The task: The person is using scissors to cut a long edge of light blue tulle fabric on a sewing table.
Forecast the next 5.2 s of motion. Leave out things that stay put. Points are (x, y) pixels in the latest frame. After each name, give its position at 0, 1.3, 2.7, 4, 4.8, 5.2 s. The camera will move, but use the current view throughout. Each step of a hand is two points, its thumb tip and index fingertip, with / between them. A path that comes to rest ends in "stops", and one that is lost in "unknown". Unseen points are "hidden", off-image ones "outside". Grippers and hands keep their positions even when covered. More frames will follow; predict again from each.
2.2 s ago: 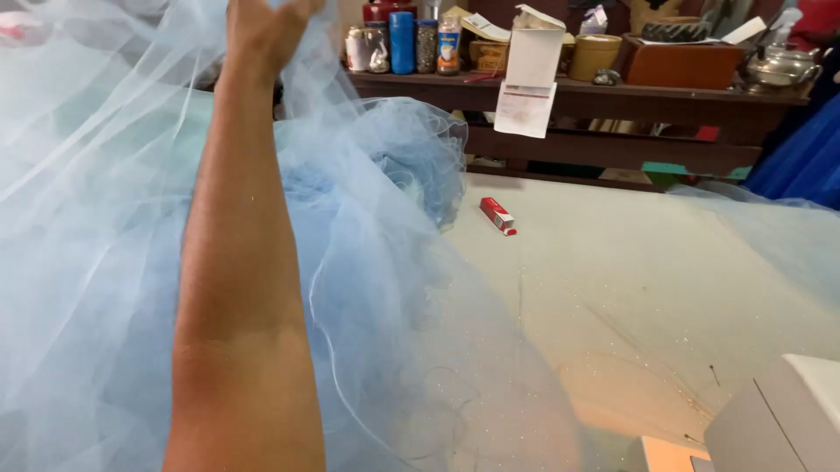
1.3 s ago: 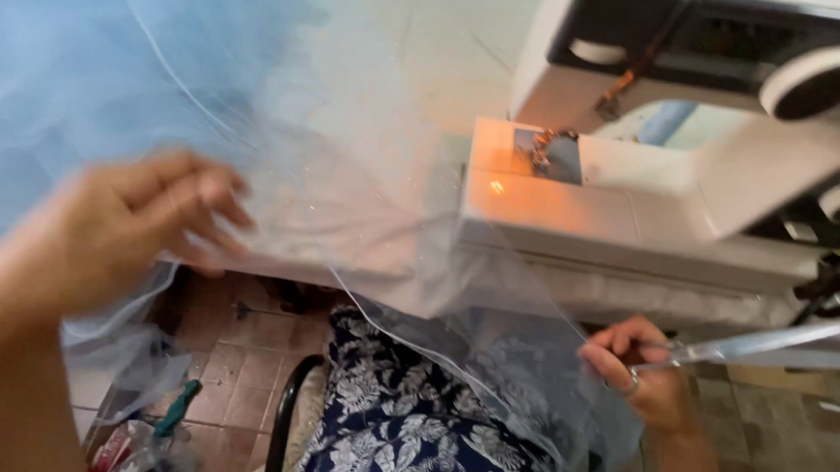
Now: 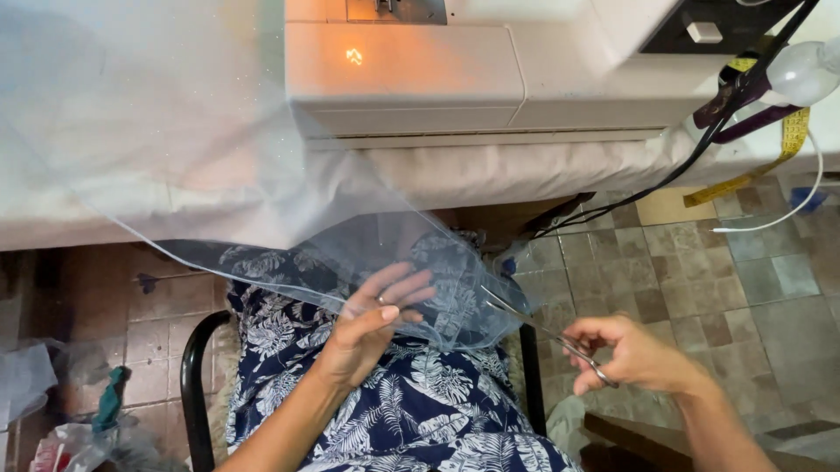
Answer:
light blue tulle fabric: (236, 144) (216, 157) (177, 162) (71, 149) (36, 145) (15, 142)
long metal scissors: (551, 334) (521, 309) (478, 309) (455, 303) (429, 290) (414, 289)
left hand: (399, 311)/(410, 268) (432, 314)/(427, 300) (433, 324)/(432, 298) (271, 284)/(288, 256) (348, 285)/(340, 258) (350, 294)/(344, 264)
right hand: (575, 394)/(563, 347) (545, 360)/(538, 329) (493, 373)/(519, 340) (463, 363)/(488, 341) (443, 356)/(465, 328) (419, 349)/(447, 324)

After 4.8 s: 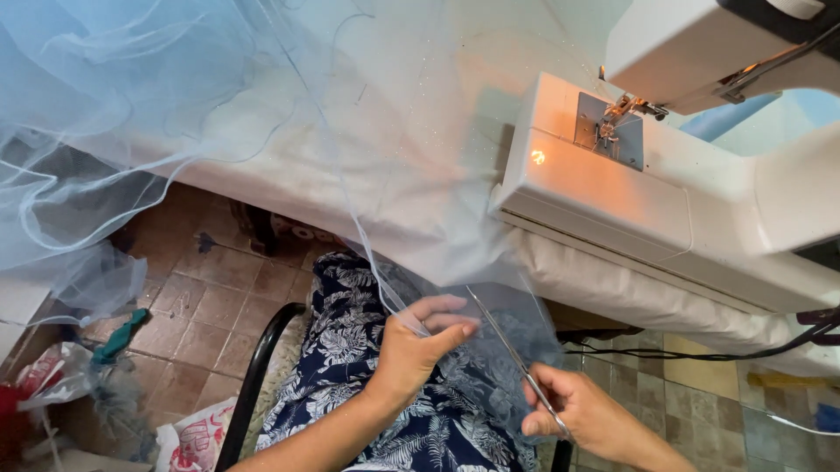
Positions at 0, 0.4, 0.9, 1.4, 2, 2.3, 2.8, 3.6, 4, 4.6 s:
light blue tulle fabric: (302, 131) (290, 124) (283, 113) (282, 100) (273, 108) (288, 127) (324, 152) (329, 163) (310, 158) (312, 157)
long metal scissors: (518, 362) (509, 355) (492, 339) (489, 335) (516, 326) (565, 372) (576, 385) (527, 383) (521, 376) (527, 370)
left hand: (471, 330)/(467, 304) (471, 339)/(469, 310) (470, 343)/(471, 314) (433, 312)/(428, 269) (339, 173)/(356, 144) (354, 261)/(386, 221) (307, 275)/(425, 248) (332, 304)/(437, 263) (358, 321)/(431, 264) (451, 336)/(446, 304)
right hand: (519, 428)/(538, 409) (501, 412)/(526, 399) (484, 394)/(517, 386) (488, 395)/(496, 373) (503, 331)/(513, 312) (543, 388)/(548, 361) (571, 452)/(560, 412) (545, 442)/(522, 408) (544, 439)/(520, 404) (546, 427)/(524, 395)

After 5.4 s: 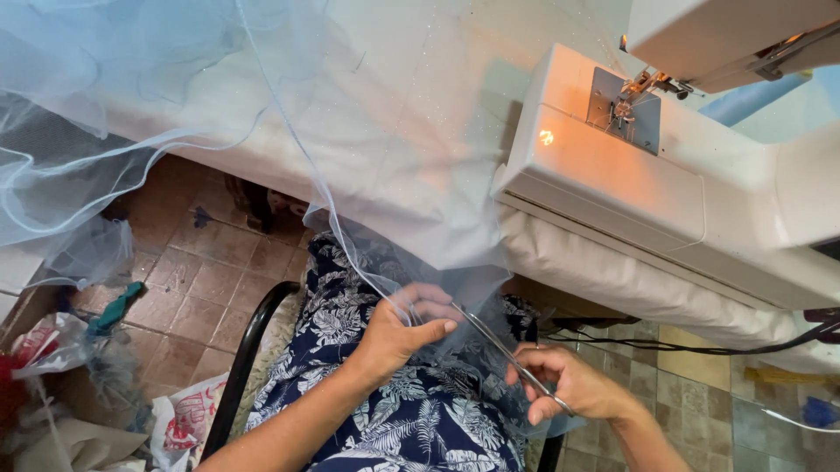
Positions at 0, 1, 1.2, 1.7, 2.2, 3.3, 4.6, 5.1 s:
light blue tulle fabric: (295, 131) (248, 89) (248, 79) (240, 71) (241, 63) (230, 46) (194, 91) (161, 53)
long metal scissors: (511, 358) (470, 332) (466, 321) (459, 310) (449, 292) (528, 310) (552, 340) (545, 326)
thin offcut strip of tulle: hidden hidden hidden hidden hidden hidden (402, 254) (285, 307)
left hand: (450, 324)/(450, 301) (454, 334)/(458, 315) (454, 334)/(459, 317) (446, 333)/(457, 319) (459, 338)/(453, 332) outside (369, 249)/(374, 244) unknown
right hand: (530, 419)/(508, 385) (464, 388)/(483, 372) (458, 377)/(480, 366) (443, 366)/(473, 356) (434, 342)/(455, 334) (506, 350)/(517, 339) (540, 370)/(545, 359) (539, 363)/(544, 345)

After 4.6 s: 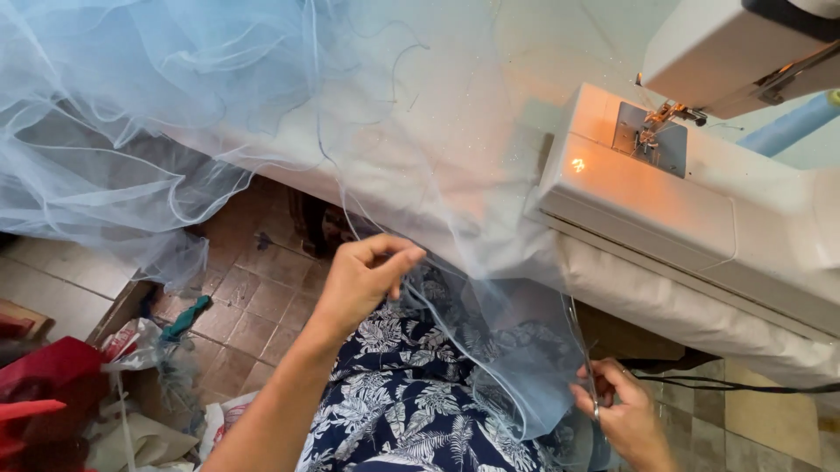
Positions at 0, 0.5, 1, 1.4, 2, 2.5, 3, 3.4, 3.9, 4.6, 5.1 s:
light blue tulle fabric: (282, 125) (257, 100) (294, 118) (313, 141) (359, 168) (353, 167) (342, 161) (316, 152) (301, 131) (280, 99) (274, 87)
long metal scissors: (587, 363) (580, 351) (585, 360) (607, 379) (558, 432) (539, 398) (526, 385) (504, 366) (494, 348) (479, 320) (470, 307)
thin offcut strip of tulle: (440, 265) (335, 304) (223, 347) (246, 346) (277, 345) (300, 344) stops
right hand: (574, 393)/(579, 383) (574, 389)/(579, 371) (573, 389)/(580, 371) (584, 411)/(595, 375) outside/(511, 435) (555, 462)/(545, 432) (534, 447)/(528, 419) (504, 427)/(508, 403) (487, 405)/(508, 395) (468, 367)/(493, 364) (453, 349)/(482, 350)

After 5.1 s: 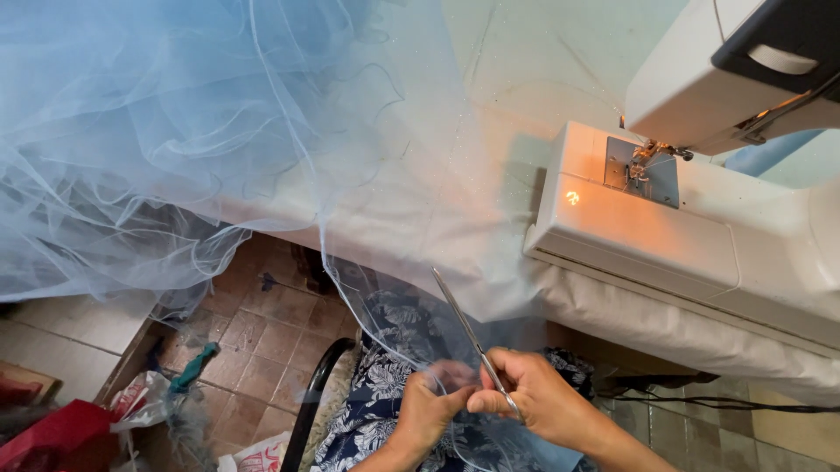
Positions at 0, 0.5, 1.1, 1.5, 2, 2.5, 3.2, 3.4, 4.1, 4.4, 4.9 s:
light blue tulle fabric: (269, 144) (265, 139) (250, 177) (296, 185) (309, 199) (301, 195) (301, 200) (295, 203) (281, 199) (277, 197) (290, 202)
long metal scissors: (479, 350) (497, 378) (566, 368) (602, 413) (585, 417) (576, 409) (545, 407) (563, 396) (503, 407) (513, 419) (525, 422)
left hand: (477, 388)/(475, 379) (459, 386)/(445, 345) (344, 260)/(368, 259) (383, 338)/(389, 329) (438, 384)/(428, 342) (459, 356)/(433, 329) (472, 369)/(469, 362) (475, 363)/(467, 344) (484, 393)/(482, 392) (483, 399)/(484, 395) (484, 401)/(484, 397)
right hand: (467, 398)/(496, 394) (504, 454)/(511, 409) (555, 400)/(563, 391) (597, 459)/(602, 430) outside/(596, 455) outside/(580, 455) (560, 466)/(556, 450) (574, 457)/(566, 439) outside/(512, 447) outside/(519, 456) outside/(530, 461)

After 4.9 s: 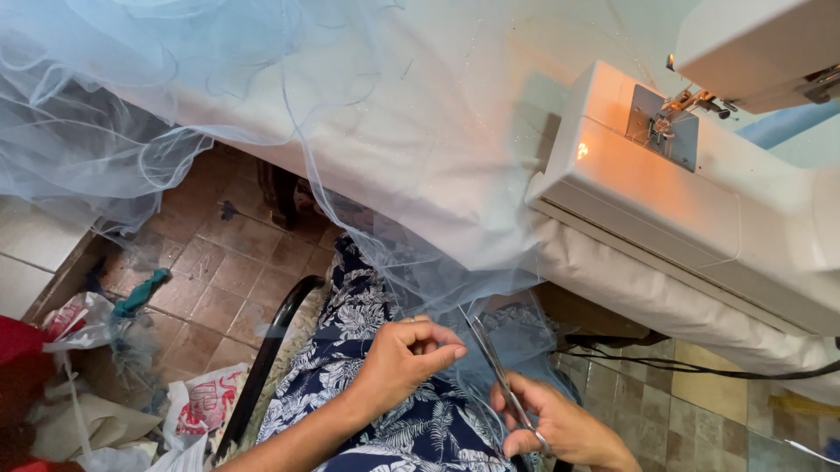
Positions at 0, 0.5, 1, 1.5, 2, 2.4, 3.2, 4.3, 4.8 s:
light blue tulle fabric: (262, 111) (246, 102) (229, 68) (227, 39) (241, 49) (230, 46) (219, 13) (209, 7) (165, 25)
long metal scissors: (499, 375) (474, 354) (464, 340) (457, 326) (459, 335) (458, 326) (444, 284) (481, 316) (509, 288)
left hand: (462, 353)/(462, 349) (461, 354)/(461, 352) (454, 350)/(453, 347) (439, 347)/(445, 343) (441, 352)/(440, 349) (438, 355)/(439, 351) (425, 344)/(423, 350) (374, 322)/(367, 295) (308, 128)/(318, 112)
right hand: (502, 445)/(498, 411) (465, 419)/(473, 392) (456, 394)/(470, 381) (444, 380)/(455, 361) (452, 398)/(457, 370) (448, 382)/(453, 357) (425, 335)/(441, 320) (475, 380)/(477, 336) (495, 319)/(504, 309)

